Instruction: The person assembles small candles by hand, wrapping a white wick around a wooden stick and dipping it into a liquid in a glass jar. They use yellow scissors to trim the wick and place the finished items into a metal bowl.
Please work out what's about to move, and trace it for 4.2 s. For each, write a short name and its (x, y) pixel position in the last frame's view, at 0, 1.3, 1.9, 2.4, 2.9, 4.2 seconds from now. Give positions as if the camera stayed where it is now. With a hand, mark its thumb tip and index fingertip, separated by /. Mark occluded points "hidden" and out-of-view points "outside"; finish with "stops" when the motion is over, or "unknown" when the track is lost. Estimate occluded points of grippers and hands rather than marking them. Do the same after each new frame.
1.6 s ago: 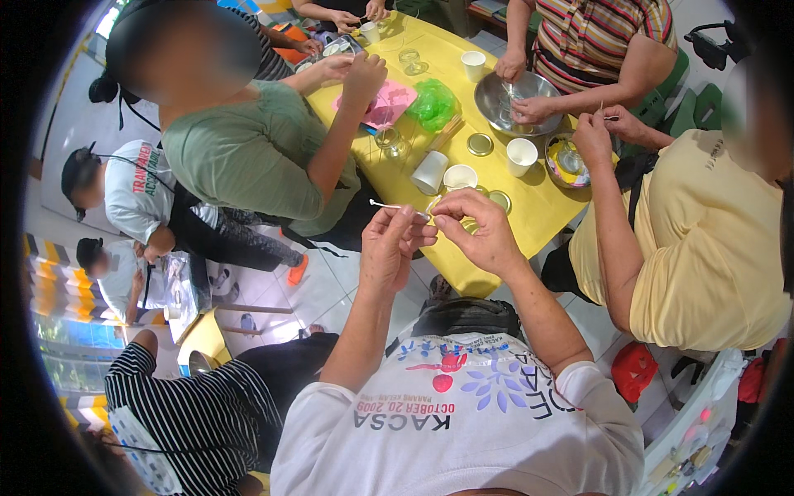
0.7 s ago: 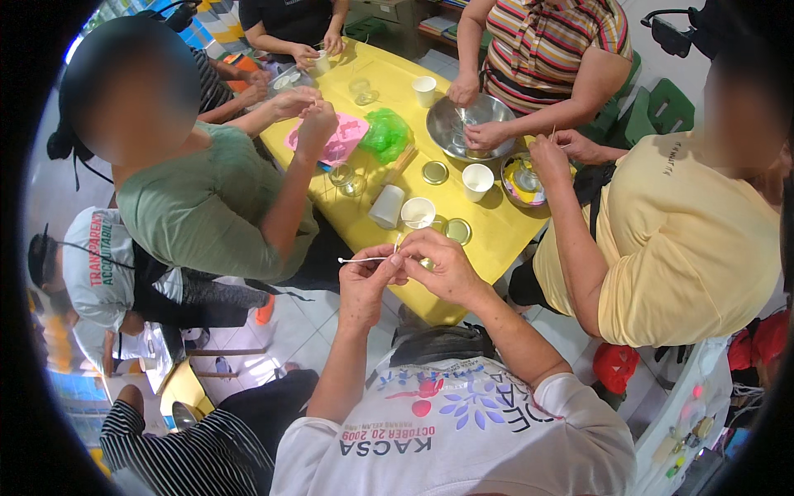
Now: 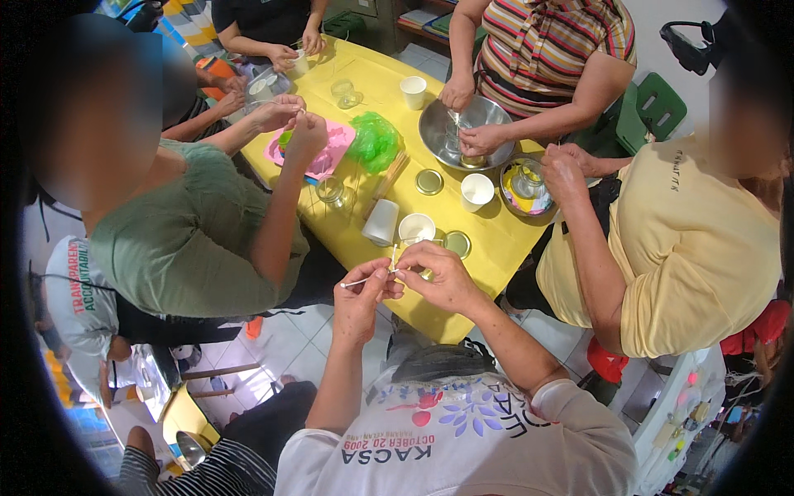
white wick with metal tab: (371, 278) (355, 267) (357, 266) (382, 250) (374, 241) (392, 265)
left hand: (382, 269)/(386, 263) (365, 264)/(375, 264) (369, 264)/(377, 265) (384, 245)/(400, 249) (388, 245)/(398, 242) (398, 262)/(410, 265)
right hand: (404, 275)/(402, 267) (340, 62)/(318, 52) (312, 63)/(292, 61) (310, 65)/(298, 63) (317, 67)/(300, 65) (305, 62)/(291, 64)

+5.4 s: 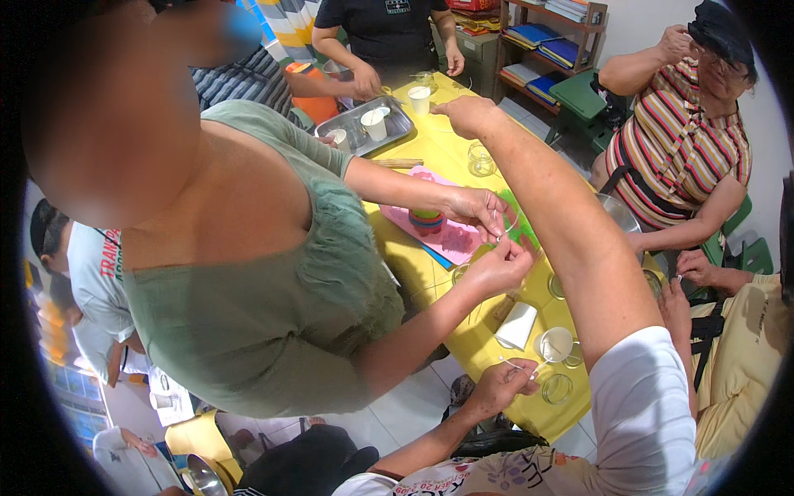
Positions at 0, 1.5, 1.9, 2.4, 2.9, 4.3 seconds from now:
white wick with metal tab: (517, 368) (501, 366) (481, 368) (458, 366) (459, 368) (505, 411)
yellow-handled scissors: hidden (448, 169) (448, 169) (448, 169) (452, 172) outside
left hand: (528, 370)/(534, 367) (511, 366)/(519, 364) (493, 370)/(501, 367) (467, 367)/(475, 363) (470, 370)/(478, 365) (526, 410)/(541, 402)
right hand: (458, 118)/(436, 116) (466, 150)/(465, 150) (469, 174)/(471, 173) (471, 180)/(471, 175) (473, 182)/(475, 182) (555, 365)/(552, 368)

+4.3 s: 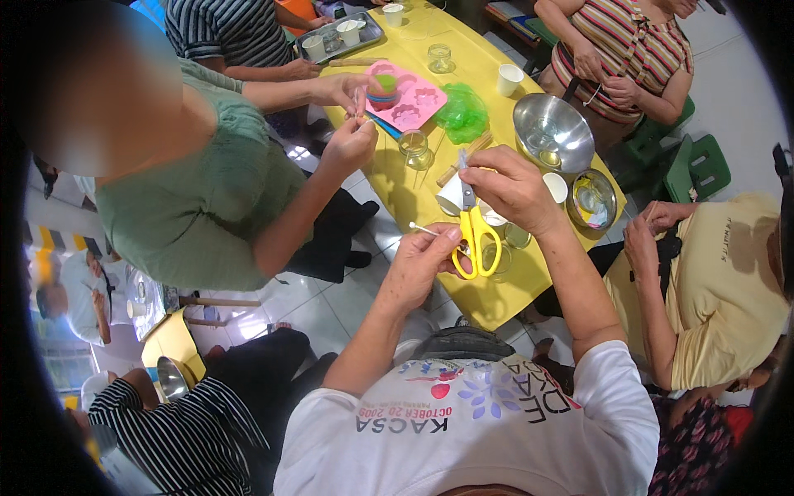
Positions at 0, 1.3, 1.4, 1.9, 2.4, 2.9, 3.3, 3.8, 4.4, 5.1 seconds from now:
white wick with metal tab: (429, 232) (422, 188) (423, 187) (458, 192) (443, 214) (443, 215) (452, 217) (454, 211) (450, 214) (461, 226)
yellow-handled scissors: (471, 223) (530, 169) (532, 170) (586, 234) (567, 293) (572, 290) (563, 283) (552, 267) (549, 263) (623, 219)
left hand: (450, 229)/(470, 232) (439, 156)/(462, 160) (442, 157)/(465, 160) (456, 177)/(476, 170) (466, 216)/(470, 184) (462, 227)/(467, 210) (461, 228)/(473, 221) (464, 216)/(475, 215) (476, 230)/(474, 216) (479, 237)/(480, 231)
right hand: (478, 184)/(470, 175) (477, 216)/(491, 188) (477, 215)/(491, 185) (493, 223)/(507, 191) (512, 288)/(513, 259) (509, 313)/(518, 261) (508, 312)/(509, 259) (495, 301)/(499, 254) (494, 298)/(499, 254) (496, 234)/(514, 197)

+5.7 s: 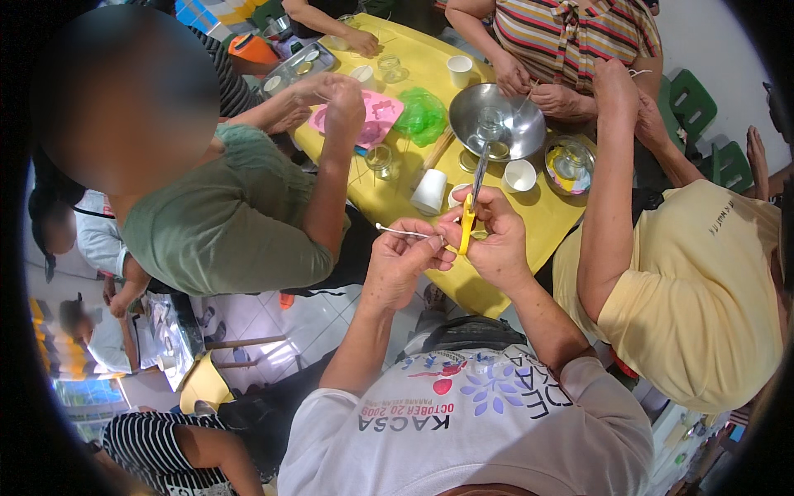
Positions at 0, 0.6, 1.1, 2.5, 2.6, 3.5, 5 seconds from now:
white wick with metal tab: (411, 233) (408, 224) (407, 218) (388, 212) (393, 218) (405, 242) (405, 237)
yellow-handled scissors: (471, 205) (475, 203) (478, 204) (449, 259) stops
left hand: (435, 238)/(431, 228) (432, 231)/(427, 220) (422, 231)/(420, 219) (408, 223)/(395, 206) (411, 228)/(398, 210) (417, 241)/(413, 231) (414, 236)/(411, 228)
right hand: (443, 228)/(458, 196) (441, 225)/(461, 193) (440, 223)/(461, 188) (436, 292)/(452, 249) (435, 292)/(450, 250) (431, 291)/(446, 258) (429, 289)/(447, 259)

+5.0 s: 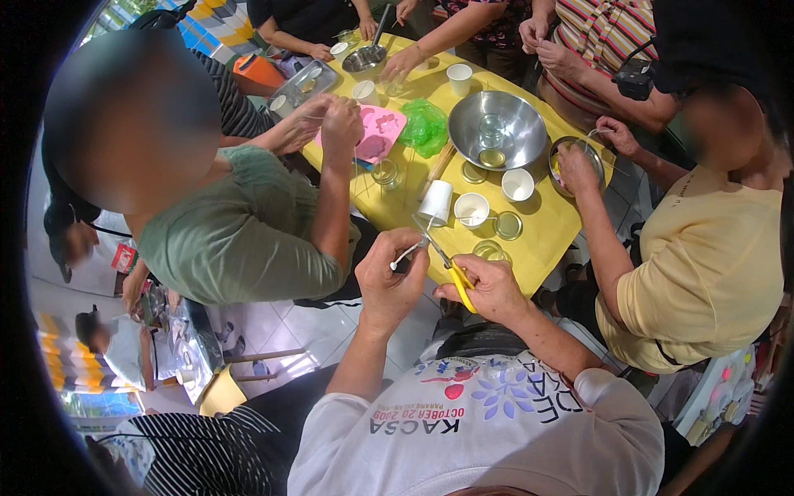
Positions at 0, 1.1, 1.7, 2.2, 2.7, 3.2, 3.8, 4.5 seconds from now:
white wick with metal tab: (411, 249) (415, 257) (421, 262) (413, 259) (436, 256) (445, 252) (453, 254) (418, 247)
yellow-handled scissors: (450, 267) (449, 266) (456, 268) (467, 259) (464, 271) (468, 288) (468, 276) (449, 175)
left hand: (420, 248)/(416, 240) (417, 255)/(416, 248) (423, 260)/(422, 251) (433, 267)/(426, 257) (457, 263)/(450, 256) (468, 262)/(460, 252) (476, 267)/(467, 258) (442, 256)/(432, 247)
right hand: (437, 298)/(454, 268) (437, 302)/(453, 270) (445, 295)/(458, 269) (460, 293)/(474, 252) (454, 287)/(461, 269) (465, 291)/(464, 276) (464, 303)/(456, 280) (454, 189)/(455, 176)

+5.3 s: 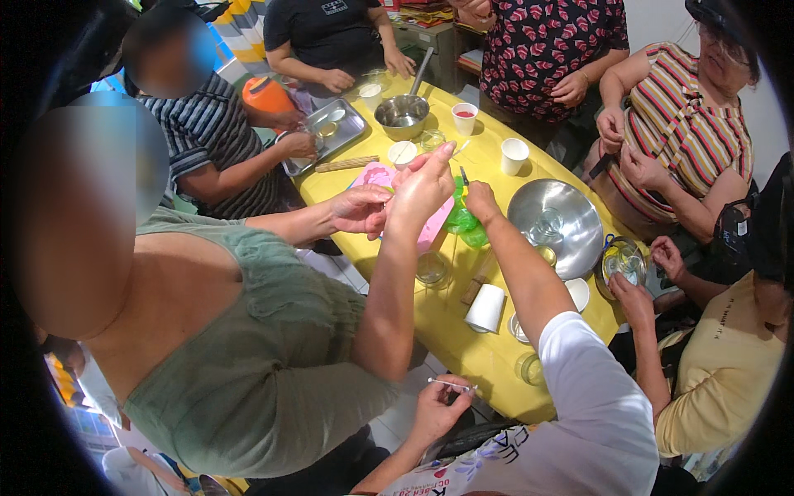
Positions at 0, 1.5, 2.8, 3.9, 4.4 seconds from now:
white wick with metal tab: (453, 384) (530, 398) (561, 390) (570, 377) (563, 371)
yellow-handled scissors: (466, 186) (561, 264) stops
left hand: (472, 393)/(467, 384) (556, 412)/(547, 395) (566, 419)/(564, 391) (577, 410)/(577, 389) (571, 398)/(568, 389)
right hand: (468, 194)/(469, 193) (565, 406)/(572, 395) (572, 414)/(581, 407) (595, 394)/(591, 387) (580, 390)/(573, 387)

